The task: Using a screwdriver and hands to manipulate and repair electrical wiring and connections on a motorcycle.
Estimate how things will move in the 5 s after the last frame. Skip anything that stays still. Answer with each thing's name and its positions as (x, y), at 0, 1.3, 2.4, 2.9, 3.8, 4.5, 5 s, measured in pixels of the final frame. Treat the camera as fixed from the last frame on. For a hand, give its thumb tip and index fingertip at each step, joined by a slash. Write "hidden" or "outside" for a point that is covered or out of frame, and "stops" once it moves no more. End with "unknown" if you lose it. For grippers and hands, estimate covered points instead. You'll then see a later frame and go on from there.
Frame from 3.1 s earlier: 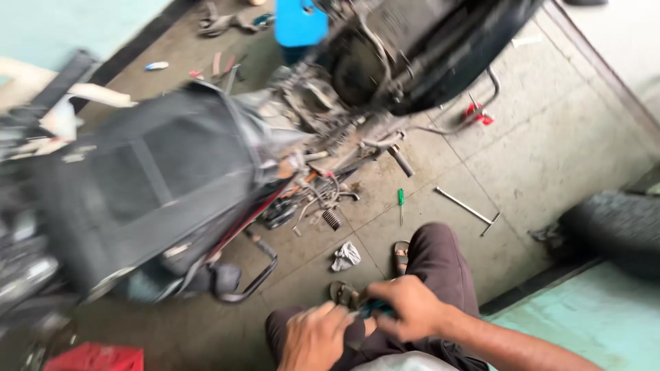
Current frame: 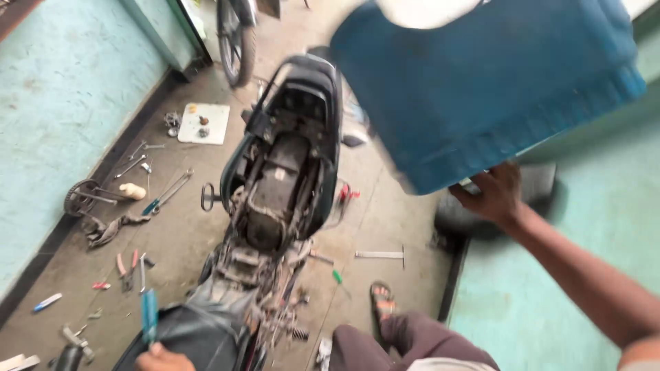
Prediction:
blue-handled screwdriver: (150, 325) (191, 207) (336, 328) (360, 305) (351, 270) (382, 258) (361, 264)
blue plastic stool: (485, 88) (389, 238) (382, 301) (405, 314) (387, 304) stops
left hand: (158, 345)/(164, 361) (188, 220)/(185, 232) (331, 335)/(341, 349) (355, 314)/(356, 317) (409, 340)/(394, 339) (343, 367)/outside outside
right hand: (449, 178)/(456, 160) (434, 269)/(434, 290) (378, 308)/(360, 315) (377, 317)/(372, 315) (364, 263)/(353, 261) (396, 258)/(385, 244) (378, 275)/(370, 267)

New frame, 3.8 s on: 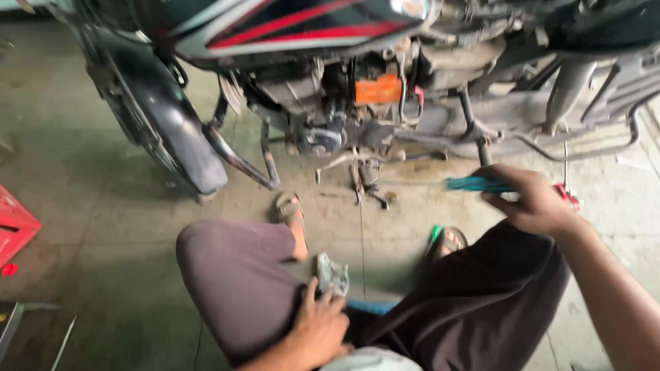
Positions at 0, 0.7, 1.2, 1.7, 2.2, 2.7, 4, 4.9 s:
blue-handled screwdriver: (454, 183) (473, 247) (491, 185) (424, 126) (384, 150) (382, 146) (381, 149) (373, 146)
left hand: (350, 349)/(338, 322) (291, 221)/(275, 222) (273, 254)/(253, 254) (374, 84)/(390, 85) (371, 98)/(381, 102) (373, 97)/(378, 103) (381, 105)/(387, 105) (373, 108)/(378, 106)
right hand: (482, 199)/(477, 175) (491, 270)/(502, 243) (487, 225)/(483, 209) (428, 152)/(433, 131) (382, 178)/(391, 154) (382, 175)/(393, 153) (385, 177)/(384, 167) (362, 168)/(386, 151)

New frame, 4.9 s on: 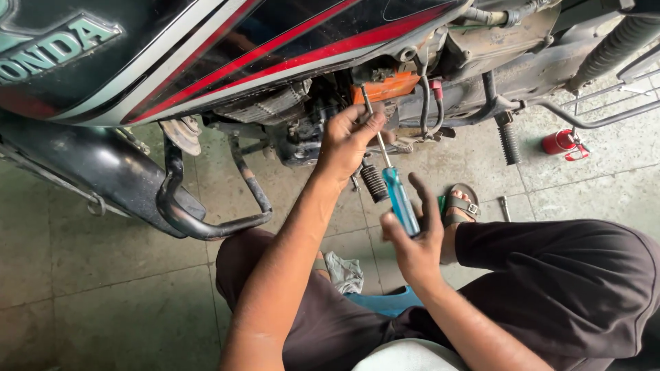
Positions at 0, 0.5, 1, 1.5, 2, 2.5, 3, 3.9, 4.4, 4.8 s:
blue-handled screwdriver: (390, 171) (388, 168) (390, 167) (395, 172) (399, 196) (395, 189) (398, 157) (387, 110) (391, 105) (392, 101)
left hand: (380, 117)/(385, 110) (377, 106)/(386, 94) (371, 80)/(361, 83) (374, 82)/(368, 89) (320, 108)/(317, 102) (372, 152)/(373, 144) (367, 125)/(352, 98) (358, 82)/(352, 73) (360, 80)/(355, 70) (360, 78)/(354, 71)
right hand: (387, 213)/(409, 179) (423, 212)/(396, 186) (388, 205)/(399, 181) (392, 207)/(403, 190) (414, 237)/(421, 211) (377, 172)/(382, 157) (381, 139)/(387, 131) (369, 90)/(376, 86) (372, 84)/(377, 77) (372, 81)/(379, 78)

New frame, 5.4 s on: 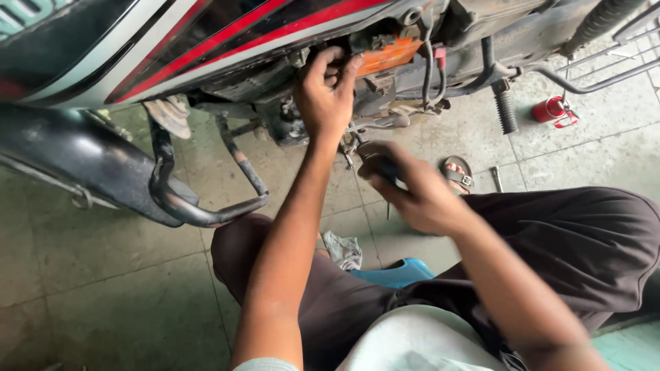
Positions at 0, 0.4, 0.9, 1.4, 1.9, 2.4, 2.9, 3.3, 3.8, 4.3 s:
blue-handled screwdriver: (388, 173) (446, 165) (404, 158) (405, 157) (401, 155) (409, 152) (406, 157) (404, 158) (410, 161) (405, 162)
left hand: (358, 58)/(341, 52) (342, 97)/(368, 112) (380, 84)/(389, 83) (381, 82)/(390, 85) (380, 83)/(394, 88) (395, 96)/(404, 107) (400, 105)/(400, 112) (399, 105)/(398, 115) (402, 109)/(399, 118) (395, 107)/(396, 114)
right hand: (371, 183)/(364, 151) (492, 197)/(483, 197) (412, 205)/(425, 178) (410, 205)/(425, 175) (417, 199)/(412, 172) (436, 185)/(409, 198) (440, 184)/(411, 215) (433, 188)/(410, 219) (442, 192)/(422, 188) (418, 198)/(415, 195)

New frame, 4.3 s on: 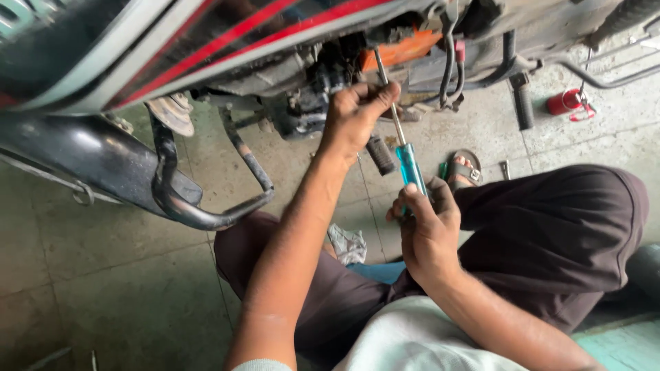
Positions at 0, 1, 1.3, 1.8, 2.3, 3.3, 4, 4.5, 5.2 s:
blue-handled screwdriver: (403, 147) (401, 158) (411, 172) (462, 131) (459, 134) (475, 125) (469, 128) (448, 126) (481, 127)
left hand: (394, 89)/(395, 97) (395, 108)/(392, 106) (395, 104)/(384, 124) (426, 58)/(437, 53) (440, 56)/(457, 53) (440, 80)/(457, 76) (430, 65)/(437, 59) (433, 59)/(444, 54) (447, 64)/(458, 60)
right hand: (415, 184)/(412, 181) (424, 177)/(402, 157) (428, 198)/(417, 160) (471, 161)/(477, 134) (468, 164)/(471, 136) (479, 160)/(481, 135) (505, 172)/(471, 151) (449, 169)/(452, 144) (477, 162)/(496, 132)

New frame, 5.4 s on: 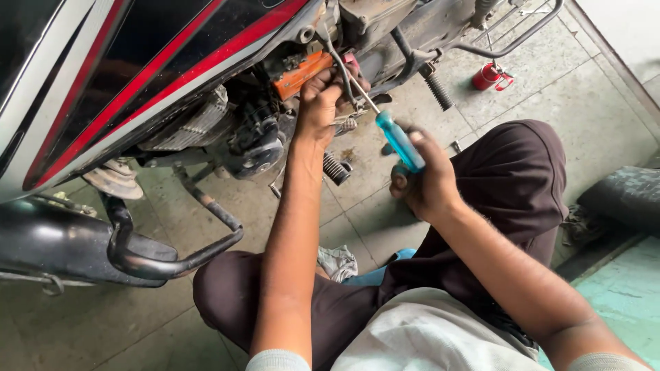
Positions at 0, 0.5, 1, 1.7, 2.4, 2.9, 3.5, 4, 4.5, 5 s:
blue-handled screwdriver: (383, 118) (377, 126) (377, 124) (377, 122) (379, 129) (408, 136) (395, 81) (351, 68) (384, 68) (384, 62)
battery cable with red cap: (352, 62) (352, 62) (352, 62) (352, 62) (352, 62) (352, 62) (352, 62) (330, 73) (359, 72) (359, 63)
left hand: (347, 74)/(354, 70) (346, 85)/(353, 80) (344, 79)/(342, 72) (323, 83)/(327, 72) (310, 58)/(306, 69) (313, 57)/(303, 71) (276, 102)/(271, 99) (336, 103)/(327, 98) (336, 111)/(327, 94) (350, 90)/(336, 92)
right hand: (408, 139)/(398, 124) (394, 148)/(396, 118) (399, 141)/(396, 112) (385, 145)/(388, 118) (389, 148)/(393, 125) (426, 155)/(425, 134) (373, 84)/(377, 101) (329, 70)/(335, 60) (363, 48)/(359, 62) (354, 65)/(354, 57)

